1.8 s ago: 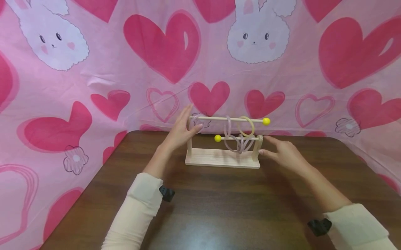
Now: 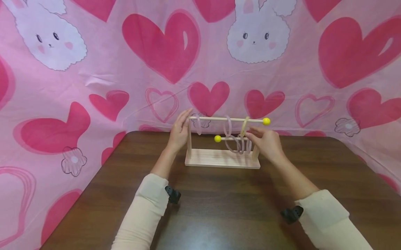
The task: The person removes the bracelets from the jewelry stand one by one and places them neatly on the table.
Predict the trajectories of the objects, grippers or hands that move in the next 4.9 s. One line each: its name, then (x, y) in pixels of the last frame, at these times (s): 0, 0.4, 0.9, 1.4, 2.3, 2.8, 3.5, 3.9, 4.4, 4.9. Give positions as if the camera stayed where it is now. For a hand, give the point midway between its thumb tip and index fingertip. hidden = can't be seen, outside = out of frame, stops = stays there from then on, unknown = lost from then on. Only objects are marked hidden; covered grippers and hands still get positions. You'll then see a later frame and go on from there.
yellow bangle: (245, 127) (246, 127) (246, 127) (245, 126) (252, 121) (257, 120) (265, 121) (270, 121) (277, 122) (280, 121)
right hand: (249, 131) (244, 131) (239, 133) (243, 132) (252, 128) (260, 127) (269, 128) (275, 128) (284, 128) (287, 129)

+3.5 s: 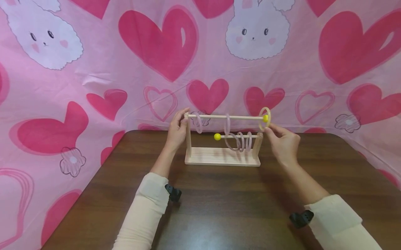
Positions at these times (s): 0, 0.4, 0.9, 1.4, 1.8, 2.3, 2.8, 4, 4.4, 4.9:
yellow bangle: (264, 119) (269, 119) (277, 119) (280, 119) (273, 120) (263, 124) (251, 130) (225, 147) (217, 159) (213, 171)
right hand: (270, 125) (275, 125) (284, 126) (287, 126) (282, 128) (273, 132) (261, 137) (238, 151) (230, 159) (224, 173)

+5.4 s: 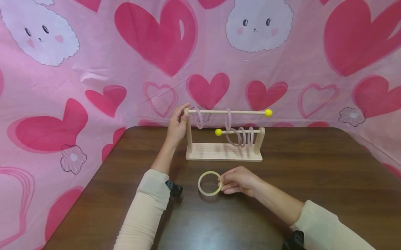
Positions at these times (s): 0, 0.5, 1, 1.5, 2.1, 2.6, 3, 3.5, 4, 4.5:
right hand: (221, 183) (218, 186) (220, 182) (223, 174) (232, 146) (237, 125) (232, 119) stops

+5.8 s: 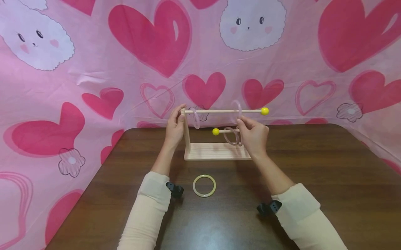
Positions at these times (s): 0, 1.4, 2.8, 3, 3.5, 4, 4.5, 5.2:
pale pink bangle: (236, 112) (254, 112) (271, 111) (275, 109) (279, 104) (274, 104) (268, 110) (248, 123)
right hand: (239, 117) (257, 118) (274, 115) (277, 114) (284, 110) (284, 110) (276, 114) (257, 128)

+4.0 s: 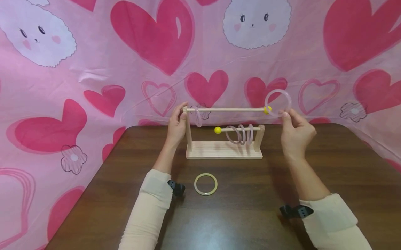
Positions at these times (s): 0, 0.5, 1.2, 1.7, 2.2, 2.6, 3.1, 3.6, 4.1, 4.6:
pale pink bangle: (278, 103) (271, 109) (251, 122) (240, 136) (236, 152) (233, 165) (232, 176) (233, 180) stops
right hand: (287, 109) (279, 113) (260, 127) (252, 138) (246, 151) (242, 162) (241, 172) (242, 177) stops

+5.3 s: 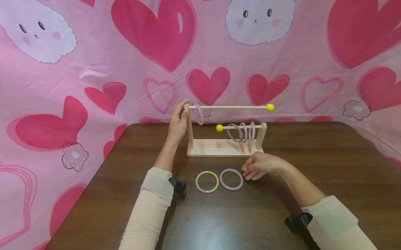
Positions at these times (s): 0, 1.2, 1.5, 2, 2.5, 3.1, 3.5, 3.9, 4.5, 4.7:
right hand: (244, 173) (235, 153) (230, 147) (223, 139) (213, 129) (205, 120) (201, 120) (198, 120) (201, 119) (202, 117)

